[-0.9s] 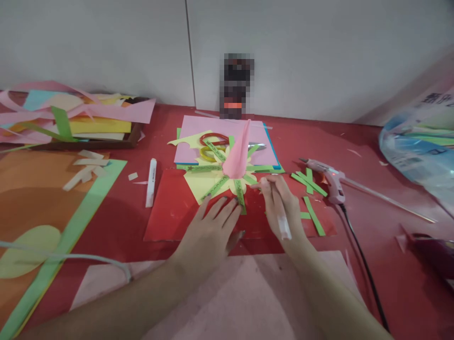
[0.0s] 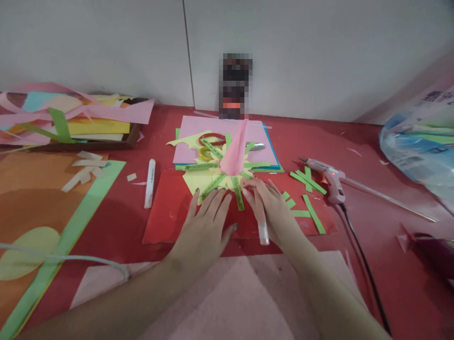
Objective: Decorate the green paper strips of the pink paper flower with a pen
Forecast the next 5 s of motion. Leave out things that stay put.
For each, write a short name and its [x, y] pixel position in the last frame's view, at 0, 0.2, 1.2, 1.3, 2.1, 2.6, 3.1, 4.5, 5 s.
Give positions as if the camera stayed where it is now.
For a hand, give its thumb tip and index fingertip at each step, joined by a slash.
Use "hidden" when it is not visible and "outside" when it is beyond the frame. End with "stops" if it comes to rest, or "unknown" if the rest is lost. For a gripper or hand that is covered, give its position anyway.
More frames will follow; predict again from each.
pink pen with translucent cap: [260, 215] [255, 216] [259, 212] [258, 213] [292, 201] [281, 200] stops
left hand: [234, 220]/[231, 197] [234, 221]/[233, 198] [233, 233]/[244, 223] stops
right hand: [246, 192]/[243, 188] [244, 195]/[239, 187] [247, 192]/[242, 186] [247, 192]/[241, 186] [253, 185]/[258, 199] [245, 190]/[258, 207] [249, 191]/[260, 207] [250, 193]/[260, 208] [244, 192]/[257, 207]

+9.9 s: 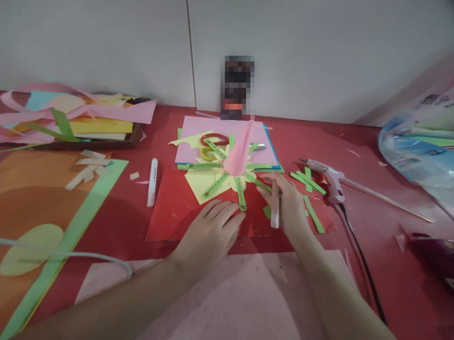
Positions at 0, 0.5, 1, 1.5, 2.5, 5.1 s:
pink paper flower with green strips: [236, 162] [236, 162] [237, 160] [236, 160] [233, 161] [262, 182]
pink pen with translucent cap: [275, 203] [275, 206] [276, 208] [278, 210] [280, 204] [295, 211]
left hand: [236, 224]/[246, 215] [236, 221]/[241, 206] [234, 218]/[236, 189] [233, 212]/[232, 186] [232, 214]/[231, 188] [227, 217]/[242, 197]
right hand: [261, 187]/[261, 178] [265, 187]/[263, 185] [266, 188]/[263, 187] [269, 184]/[266, 184] [265, 180]/[269, 178] [274, 182]/[275, 179]

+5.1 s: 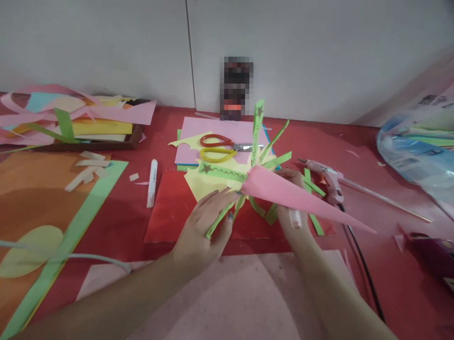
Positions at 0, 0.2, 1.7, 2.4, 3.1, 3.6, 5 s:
pink paper flower with green strips: [261, 183] [253, 179] [238, 168] [238, 168] [236, 166] stops
pink pen with translucent cap: [294, 212] hidden [269, 192] [273, 196] [266, 197] [267, 198] [266, 204]
left hand: [227, 217]/[241, 197] [226, 215]/[233, 187] [227, 217]/[238, 201] [228, 217]/[238, 202] [228, 218]/[238, 204] [227, 219]/[239, 205] [225, 216]/[235, 200]

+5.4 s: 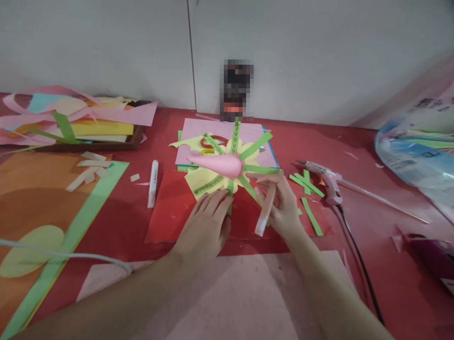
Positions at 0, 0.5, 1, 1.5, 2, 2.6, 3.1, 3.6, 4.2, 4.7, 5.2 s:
pink pen with translucent cap: [266, 209] [261, 200] [252, 206] [297, 201] [274, 180] [264, 186] [263, 186] [266, 185] stops
left hand: [225, 216]/[235, 201] [227, 216]/[235, 203] [228, 219]/[239, 204] [232, 221]/[241, 205] [239, 229]/[240, 205] [243, 239]/[244, 208] [243, 240]/[244, 208] [244, 240]/[244, 208] stops
right hand: [257, 191]/[258, 184] [259, 185]/[260, 184] [254, 193]/[252, 194] [272, 179]/[256, 183] [252, 177]/[253, 187] [243, 178]/[246, 186] [243, 179]/[246, 187] [245, 176]/[249, 186] [244, 178]/[248, 188] [245, 179]/[248, 189] [250, 175]/[250, 185]

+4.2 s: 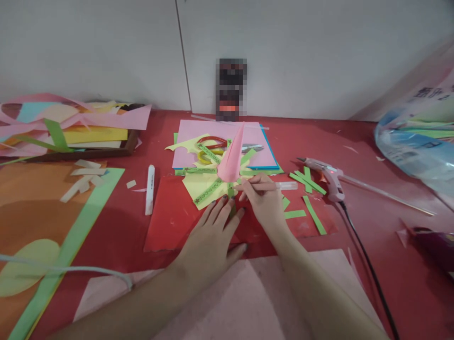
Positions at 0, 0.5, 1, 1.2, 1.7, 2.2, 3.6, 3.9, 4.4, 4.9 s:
left hand: [243, 242]/[245, 211] [244, 243]/[244, 211] [244, 241]/[245, 214] [245, 240]/[239, 248] [243, 241]/[235, 253] stops
right hand: [243, 180]/[247, 190] [244, 181]/[248, 190] [249, 176]/[249, 187] [251, 175]/[250, 186] [244, 178]/[250, 191] [243, 180]/[250, 192] [243, 181]/[249, 195] [243, 181]/[249, 196] [243, 182]/[251, 197] [247, 177]/[251, 191]

